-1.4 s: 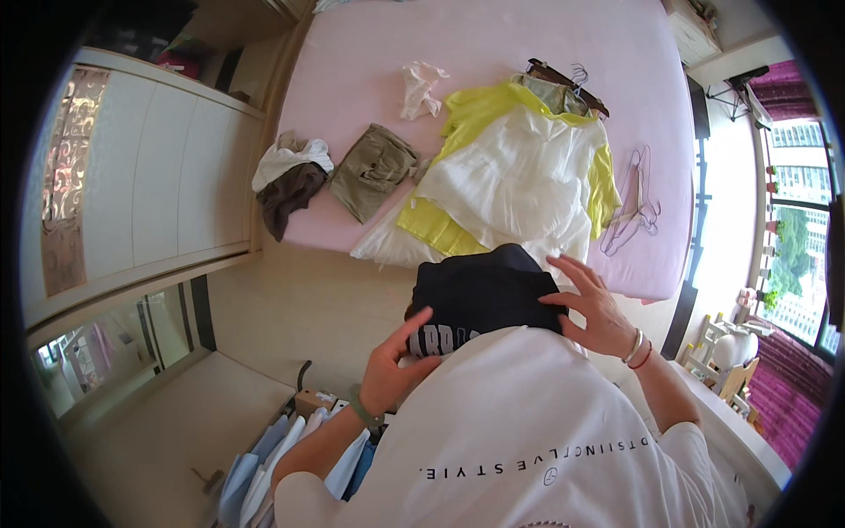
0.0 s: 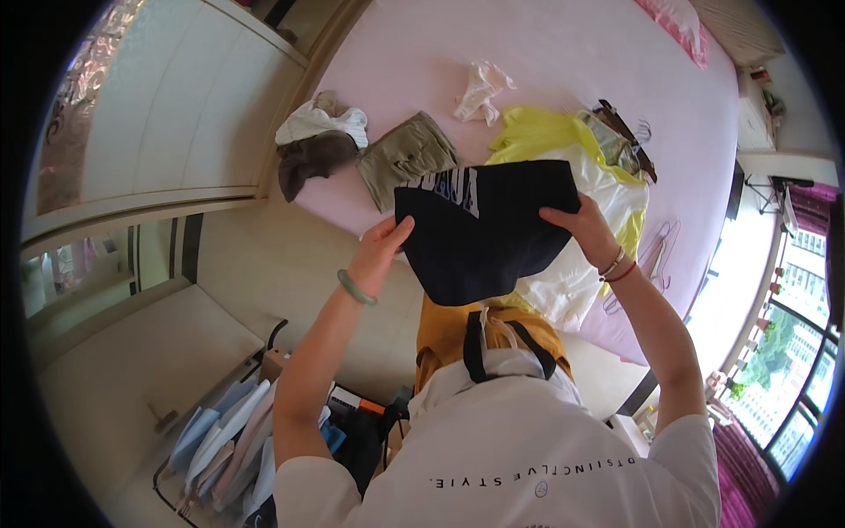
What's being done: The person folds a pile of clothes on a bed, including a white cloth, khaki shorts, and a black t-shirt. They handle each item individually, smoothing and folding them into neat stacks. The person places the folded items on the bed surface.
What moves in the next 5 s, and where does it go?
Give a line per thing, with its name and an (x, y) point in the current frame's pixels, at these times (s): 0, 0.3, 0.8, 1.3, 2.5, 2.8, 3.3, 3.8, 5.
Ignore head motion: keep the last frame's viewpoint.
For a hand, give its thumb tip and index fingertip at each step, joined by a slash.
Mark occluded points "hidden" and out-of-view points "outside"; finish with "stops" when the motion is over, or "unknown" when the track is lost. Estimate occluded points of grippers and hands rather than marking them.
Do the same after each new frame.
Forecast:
black printed t-shirt: (485, 227) (410, 119) (415, 170) (406, 162) (410, 169) (412, 170) (406, 169) (347, 209) (158, 225)
folded khaki shorts: (407, 156) (407, 156) (407, 156) (407, 156) (407, 156) (388, 106) (355, 119) (207, 238) hidden
left hand: (411, 213)/(420, 227) (346, 154)/(349, 172) (388, 206)/(392, 217) (365, 184)/(354, 180) (386, 176)/(372, 178) (393, 174)/(384, 169) (383, 163)/(379, 149) (299, 200)/(340, 172) (151, 257)/(159, 234)
right hand: (544, 210)/(544, 199) (470, 113)/(473, 103) (452, 168)/(456, 159) (436, 141)/(441, 119) (406, 159)/(392, 126) (407, 163)/(395, 138) (415, 160)/(413, 145) (365, 184)/(369, 165) (161, 208)/(165, 201)

